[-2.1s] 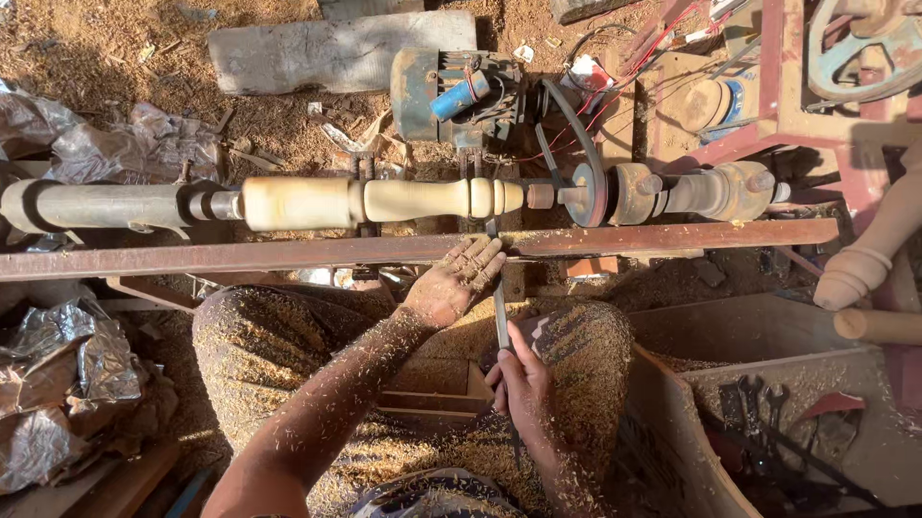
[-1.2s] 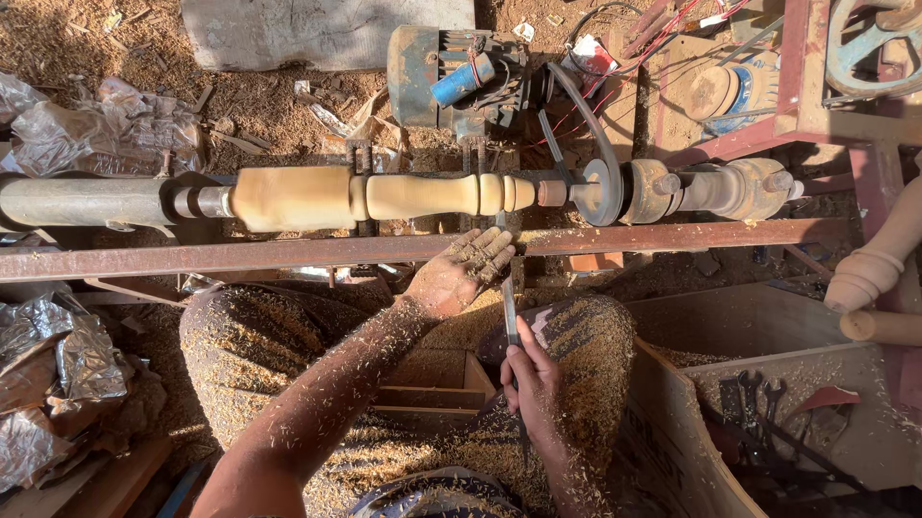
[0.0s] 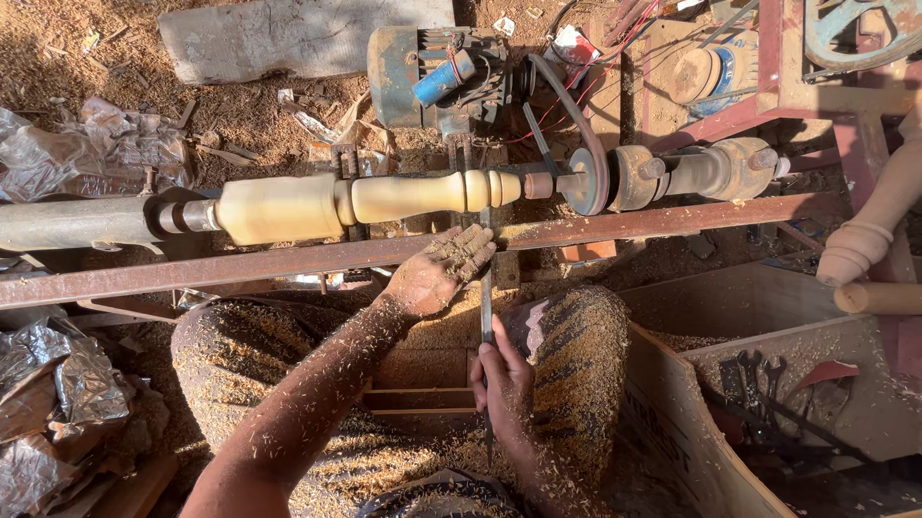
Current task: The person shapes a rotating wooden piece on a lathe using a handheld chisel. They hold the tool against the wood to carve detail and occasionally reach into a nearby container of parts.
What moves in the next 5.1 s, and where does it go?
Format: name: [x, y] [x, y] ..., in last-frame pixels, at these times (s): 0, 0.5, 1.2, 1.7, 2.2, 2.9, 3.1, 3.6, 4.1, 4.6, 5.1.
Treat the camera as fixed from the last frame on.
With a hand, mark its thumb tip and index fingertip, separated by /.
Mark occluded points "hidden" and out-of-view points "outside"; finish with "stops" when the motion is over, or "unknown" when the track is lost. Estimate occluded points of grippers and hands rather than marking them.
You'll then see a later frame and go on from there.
long flat steel chisel: [487, 328] [535, 319] [581, 286] [579, 284] [578, 286] [553, 308] [528, 324] [492, 339] [501, 336] [490, 333] [514, 328]
left hand: [466, 279]/[494, 241] [484, 280]/[513, 234] [509, 275]/[524, 229] [509, 275]/[522, 229] [507, 275]/[520, 229] [495, 282]/[510, 236] [480, 289]/[499, 242] [470, 290]/[496, 249] [468, 287]/[491, 246] [461, 286]/[485, 244] [470, 290]/[491, 245]
right hand: [488, 349]/[496, 315] [542, 338]/[540, 302] [599, 300]/[582, 274] [598, 298]/[581, 273] [592, 301]/[576, 274] [558, 329]/[554, 292] [526, 344]/[532, 307] [482, 353]/[501, 318] [502, 346]/[506, 311] [489, 347]/[496, 312] [519, 345]/[520, 310]

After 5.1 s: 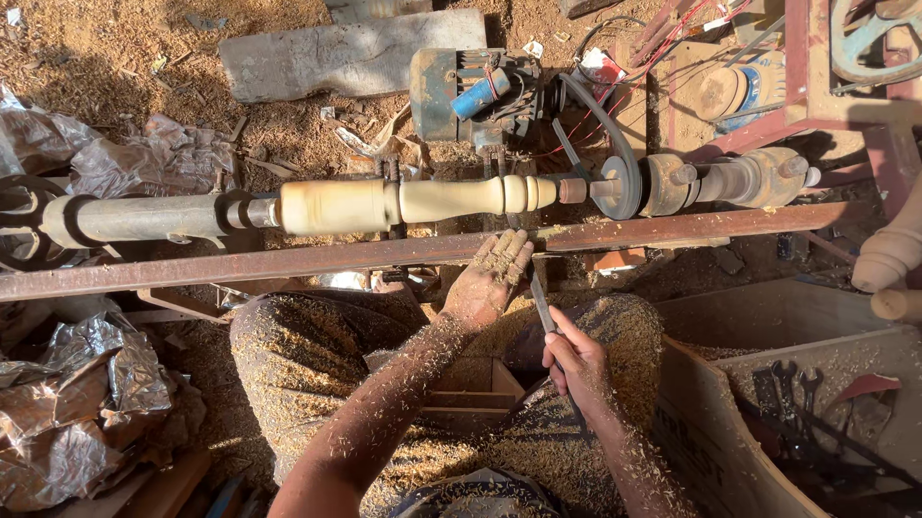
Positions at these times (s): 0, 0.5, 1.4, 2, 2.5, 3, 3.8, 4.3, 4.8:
long flat steel chisel: [547, 322] [579, 310] [610, 294] [521, 323] [487, 314] [522, 319] [537, 322] [497, 327] [521, 338]
left hand: [504, 286]/[527, 239] [526, 283]/[541, 233] [546, 276]/[560, 230] [516, 282]/[536, 241] [464, 308]/[473, 292] [514, 274]/[537, 238] [513, 276]/[538, 234] [463, 287]/[463, 280] [502, 293]/[525, 258]
right hand: [552, 339]/[552, 306] [586, 327]/[579, 295] [613, 317]/[606, 283] [521, 333]/[527, 299] [489, 322]/[506, 292] [523, 328]/[532, 297] [539, 332]/[543, 298] [500, 333]/[513, 302] [511, 351]/[518, 327]

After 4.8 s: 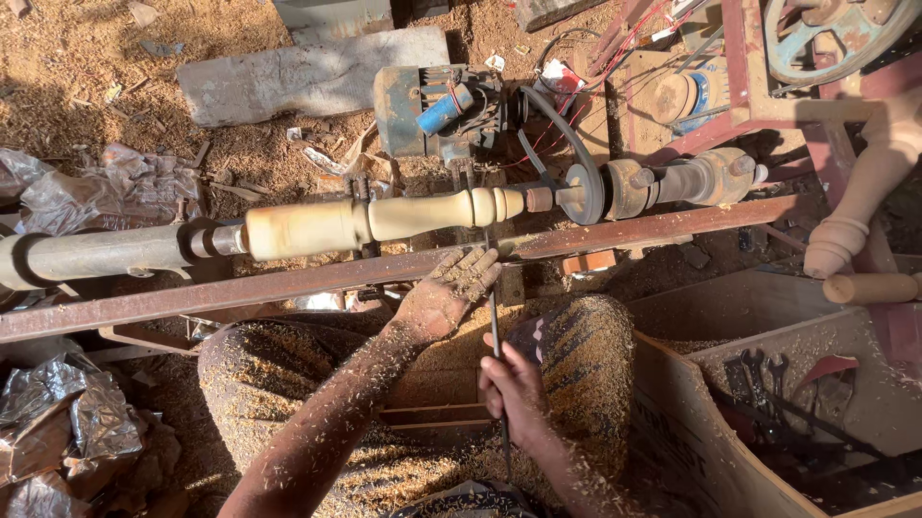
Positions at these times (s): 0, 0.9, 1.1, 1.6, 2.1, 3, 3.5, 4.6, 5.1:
long flat steel chisel: [497, 345] [573, 333] [573, 336] [570, 335] [545, 344] [489, 330] [494, 331] [532, 325] [551, 327]
left hand: [476, 301]/[496, 265] [514, 293]/[536, 256] [512, 292]/[537, 256] [509, 296]/[533, 256] [502, 300]/[531, 260] [491, 283]/[514, 249] [486, 271]/[507, 237] [508, 275]/[529, 241] [516, 275]/[538, 242]
right hand: [488, 359]/[494, 335] [569, 347]/[570, 315] [568, 350]/[569, 315] [567, 354]/[570, 318] [552, 358]/[547, 327] [486, 344]/[502, 314] [491, 343]/[507, 313] [533, 338]/[536, 304] [555, 340]/[554, 304]

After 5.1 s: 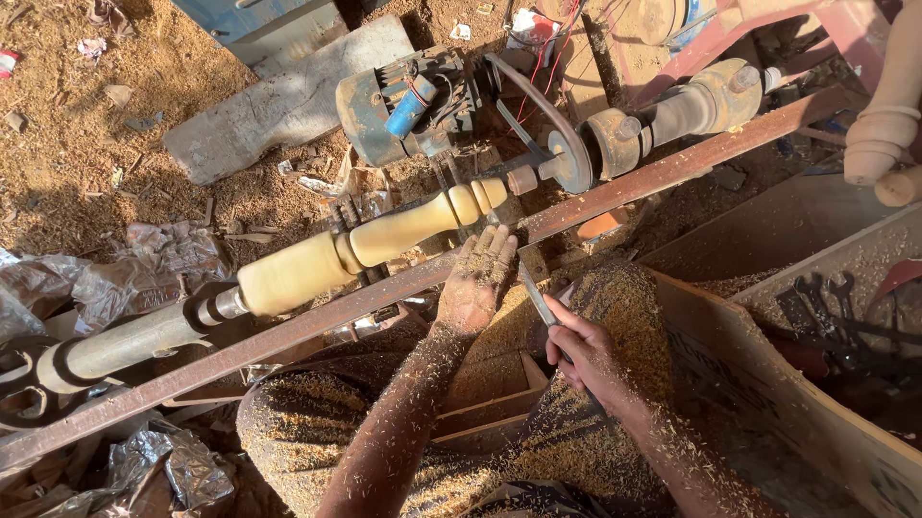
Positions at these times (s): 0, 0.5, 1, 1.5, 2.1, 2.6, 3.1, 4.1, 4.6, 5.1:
long flat steel chisel: [549, 318] [568, 311] [585, 293] [595, 280] [594, 276] [594, 273] [598, 270] [584, 295] [523, 317] [512, 318]
left hand: [502, 272]/[512, 235] [510, 274]/[519, 230] [534, 269]/[529, 226] [530, 266]/[526, 220] [542, 260]/[525, 218] [532, 263]/[524, 217] [532, 261]/[526, 217] [531, 266]/[536, 219] [506, 280]/[522, 237] [489, 276]/[508, 246]
right hand: [555, 331]/[549, 292] [568, 327]/[563, 289] [591, 305]/[582, 270] [603, 291]/[592, 259] [604, 288]/[593, 258] [606, 285]/[594, 256] [608, 282]/[595, 252] [589, 300]/[574, 276] [525, 328]/[526, 295] [513, 330]/[519, 296]

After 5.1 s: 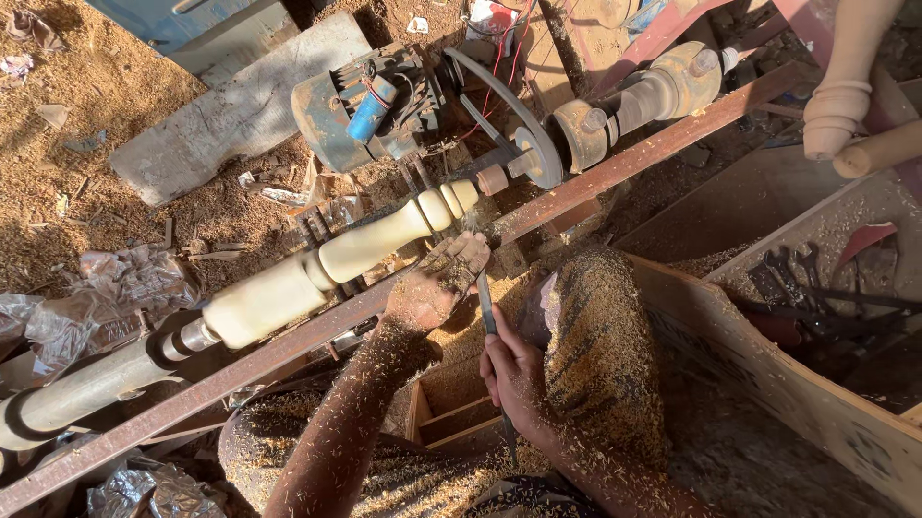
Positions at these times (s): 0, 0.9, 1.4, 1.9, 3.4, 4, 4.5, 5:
long flat steel chisel: [490, 328] [498, 322] [482, 320] [491, 329] [501, 331] [508, 331] [667, 315] [876, 261]
left hand: [464, 288]/[480, 255] [445, 289]/[463, 261] [459, 289]/[466, 261] [465, 272]/[477, 249] [469, 277]/[474, 250] [473, 274]/[476, 246] [502, 379]/[496, 354] [486, 376]/[474, 349]
right hand: [492, 341]/[496, 305] [499, 331]/[502, 296] [493, 334]/[493, 297] [499, 355]/[497, 315] [508, 347]/[505, 314] [518, 349]/[515, 314] [676, 346]/[681, 321] [848, 257]/[847, 252]

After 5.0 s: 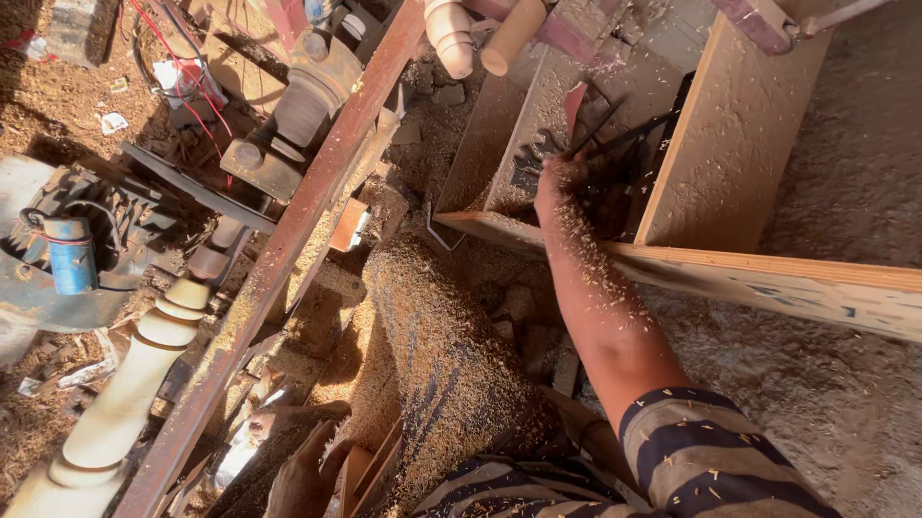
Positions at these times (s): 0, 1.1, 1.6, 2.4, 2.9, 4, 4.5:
long flat steel chisel: [588, 135] [583, 162] stops
green chisel with dark handle: hidden hidden [491, 212] [296, 380] [289, 365] [279, 362] [277, 362]
left hand: [346, 445]/[329, 424] [329, 457]/[317, 435] [322, 449]/[323, 436] [276, 396]/[239, 364] [260, 373]/[226, 345] [249, 374]/[215, 344] [245, 373]/[211, 345]
right hand: [565, 146]/[563, 141] [537, 129]/[553, 114] [475, 242]/[499, 205] [343, 410]/[320, 371] [320, 379]/[301, 344] [304, 378]/[293, 343] [309, 375]/[293, 342]

